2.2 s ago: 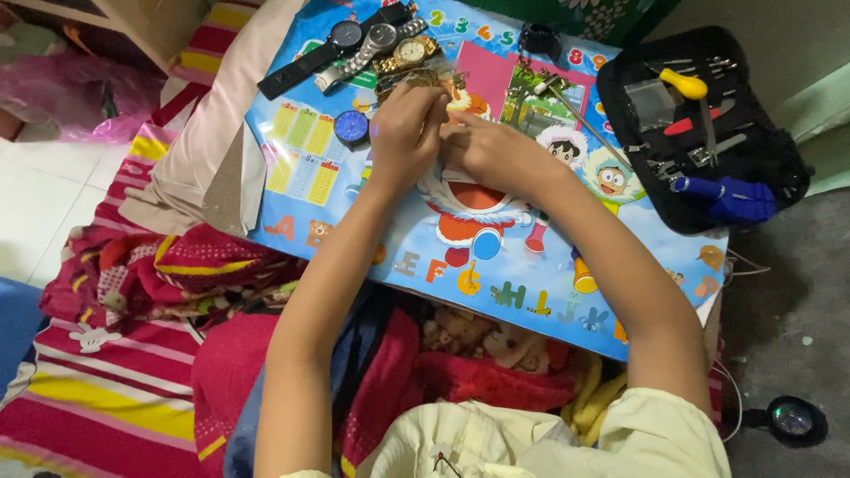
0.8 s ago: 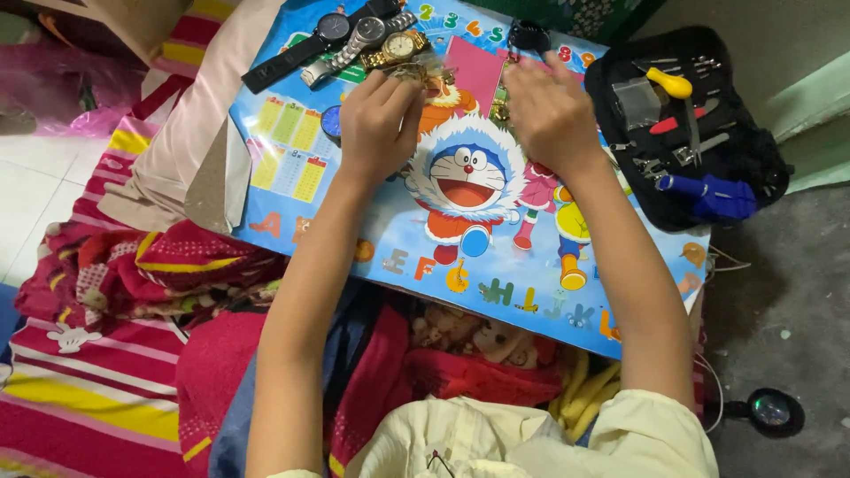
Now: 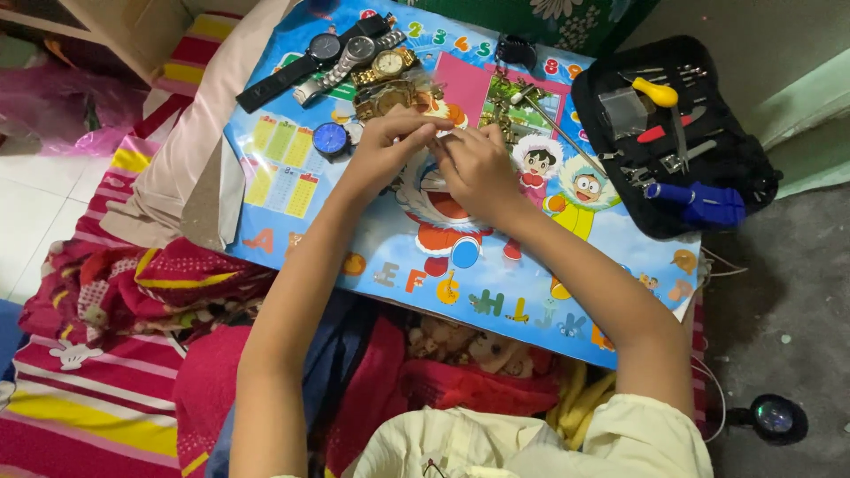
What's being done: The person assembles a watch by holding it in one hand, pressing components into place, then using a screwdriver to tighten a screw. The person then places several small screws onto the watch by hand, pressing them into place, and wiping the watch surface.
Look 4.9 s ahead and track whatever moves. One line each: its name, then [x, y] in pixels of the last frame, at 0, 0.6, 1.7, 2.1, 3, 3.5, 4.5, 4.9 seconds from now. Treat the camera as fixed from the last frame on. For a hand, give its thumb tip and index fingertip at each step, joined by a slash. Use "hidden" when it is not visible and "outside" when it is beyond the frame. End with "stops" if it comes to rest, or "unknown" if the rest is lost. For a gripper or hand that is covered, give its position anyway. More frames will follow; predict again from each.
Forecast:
tarnished gold metal-band watch: [390, 100] [388, 98] [404, 93] [380, 79] [371, 71] [373, 74] [376, 82] [372, 84]
thin precision screwdriver: [449, 134] hidden [459, 115] [459, 117] [460, 116] [460, 119] [458, 120] [465, 124]
left hand: [434, 127]/[449, 122] [407, 114]/[372, 62] [414, 112]/[408, 105] [400, 104]/[388, 94] [385, 91]/[375, 73] [374, 104]/[371, 68] [389, 94]/[376, 75] [373, 95]/[367, 75]
right hand: [432, 146]/[439, 151] [467, 121]/[458, 86] [469, 118]/[450, 107] [468, 121]/[454, 110] [470, 121]/[455, 112] [469, 124]/[455, 114] [467, 125]/[452, 117] [468, 121]/[462, 122]

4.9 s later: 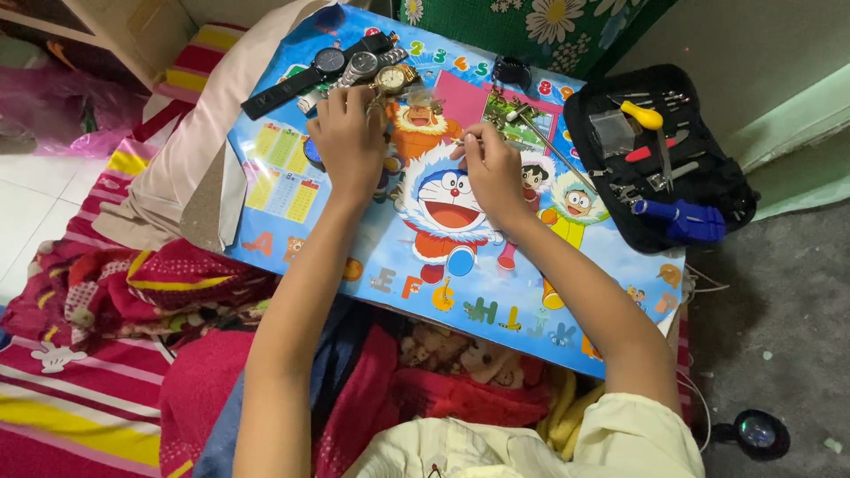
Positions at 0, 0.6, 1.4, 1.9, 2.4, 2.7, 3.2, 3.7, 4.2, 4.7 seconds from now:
tarnished gold metal-band watch: [377, 101] [369, 104] [370, 117] stops
thin precision screwdriver: [464, 142] [461, 144] [479, 144] [463, 146] [463, 148] [453, 156] [463, 146] [455, 155] stops
left hand: [378, 111]/[372, 93] [435, 131]/[424, 129] [441, 158]/[437, 123] [433, 158]/[425, 140] [437, 160]/[440, 150] [441, 150]/[445, 137] [445, 146]/[441, 131] [427, 149]/[441, 130] [435, 142]/[448, 148] [438, 139]/[444, 143]
right hand: [466, 139]/[461, 140] [460, 144]/[452, 151] [479, 139]/[467, 144] [456, 150]/[448, 142] [461, 147]/[445, 139] [453, 155]/[440, 149] [476, 141]/[463, 142] [466, 155]/[453, 154] stops

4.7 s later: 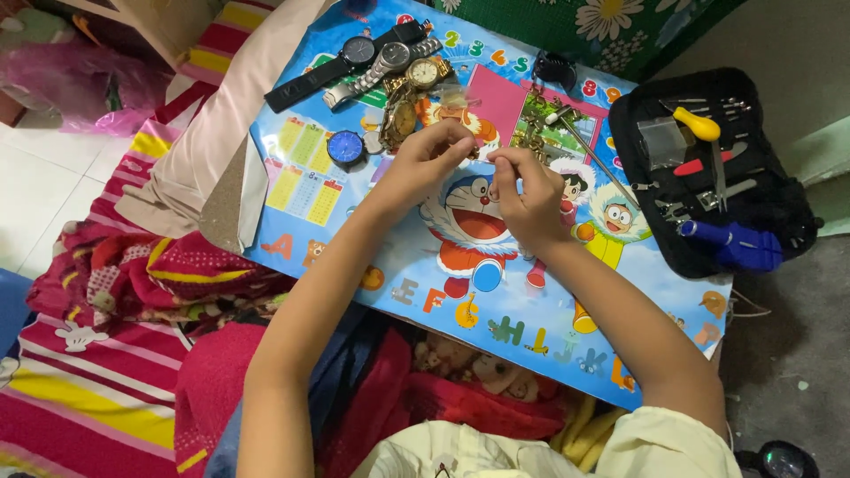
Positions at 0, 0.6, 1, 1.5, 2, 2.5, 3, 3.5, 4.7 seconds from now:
small gold watch piece: [475, 146] [469, 142] [463, 135] [475, 146] [484, 155] [491, 153] [489, 149] [471, 134] [463, 135]
left hand: [473, 142]/[479, 145] [469, 135]/[473, 135] [458, 125]/[468, 130] [473, 138]/[479, 140] [483, 151]/[490, 139] [489, 161]/[494, 152] [488, 155]/[489, 147] [466, 131]/[472, 132] [461, 128]/[464, 145]
right hand: [503, 157]/[488, 159] [486, 168]/[468, 150] [485, 170]/[470, 149] [487, 169]/[479, 142] [495, 156]/[482, 145] [505, 147]/[494, 149] [501, 147]/[490, 144] [496, 147]/[480, 131] [489, 155]/[471, 153]

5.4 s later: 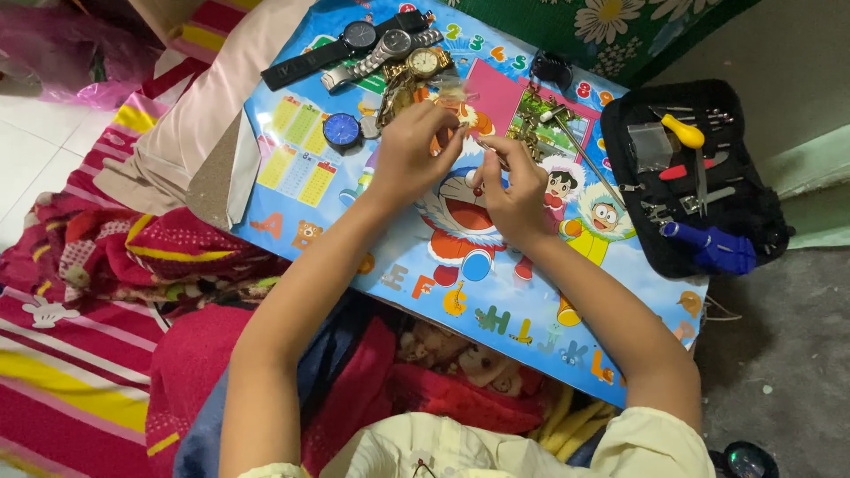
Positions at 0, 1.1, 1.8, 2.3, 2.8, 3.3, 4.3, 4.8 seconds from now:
left hand: [464, 130]/[455, 131] [464, 127]/[468, 131] [463, 130]/[467, 121] [468, 120]/[466, 126] [465, 121]/[452, 109] [463, 123]/[466, 118] [467, 124]/[469, 123] [470, 130]/[467, 131]
right hand: [489, 150]/[475, 141] [490, 146]/[477, 134] [487, 145]/[469, 133] [481, 152]/[466, 138] [485, 151]/[472, 132] [484, 152]/[469, 145] [480, 153]/[469, 164] [483, 150]/[471, 163]

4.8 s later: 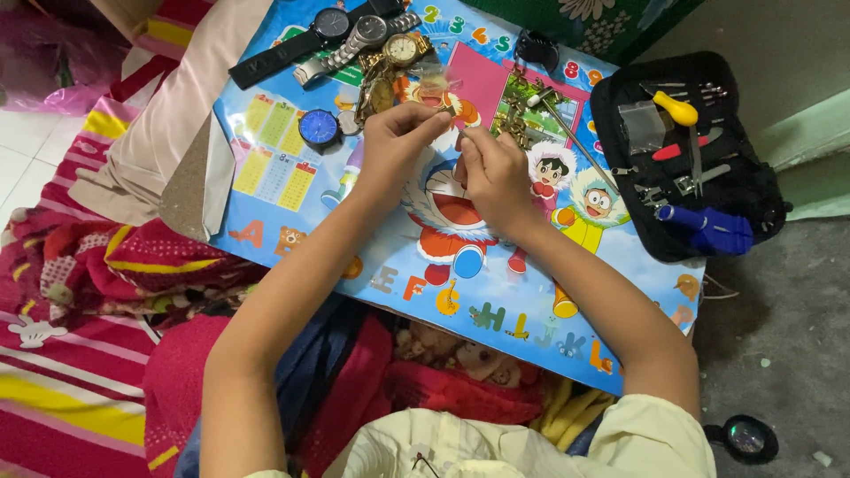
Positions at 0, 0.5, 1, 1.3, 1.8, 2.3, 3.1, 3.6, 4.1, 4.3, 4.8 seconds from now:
left hand: [452, 116]/[449, 117] [449, 124]/[446, 128] [446, 120]/[450, 112] [449, 117]/[458, 117] [456, 119]/[468, 120] [454, 121]/[465, 126] [453, 120]/[457, 109] [452, 115]/[461, 114] [452, 115]/[445, 141] [453, 117]/[437, 146] [474, 138]/[447, 161]
right hand: [466, 138]/[454, 152] [465, 137]/[451, 149] [461, 140]/[449, 160] [464, 140]/[453, 161] [467, 137]/[457, 161] [466, 144]/[458, 169] [464, 140]/[458, 152] [462, 142]/[451, 159] [461, 144]/[449, 161] [459, 145]/[448, 163] [453, 150]/[452, 177]

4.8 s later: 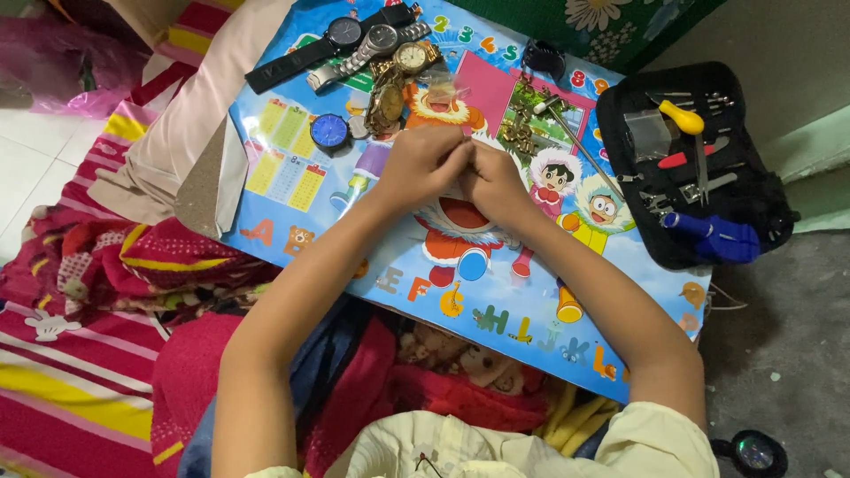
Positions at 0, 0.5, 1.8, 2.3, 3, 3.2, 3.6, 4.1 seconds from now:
left hand: [476, 143]/[451, 165] [468, 146]/[445, 163] [466, 152]/[446, 163] [464, 145]/[444, 157] [461, 141]/[443, 151] [463, 146]/[444, 156] [456, 149]/[433, 160] [446, 140]/[424, 156]
right hand: [456, 154]/[455, 180] [454, 156]/[460, 177] [451, 156]/[467, 174] [451, 159]/[468, 171] [456, 162]/[467, 170] [459, 162]/[462, 166] [456, 162]/[453, 172] [453, 162]/[444, 137]

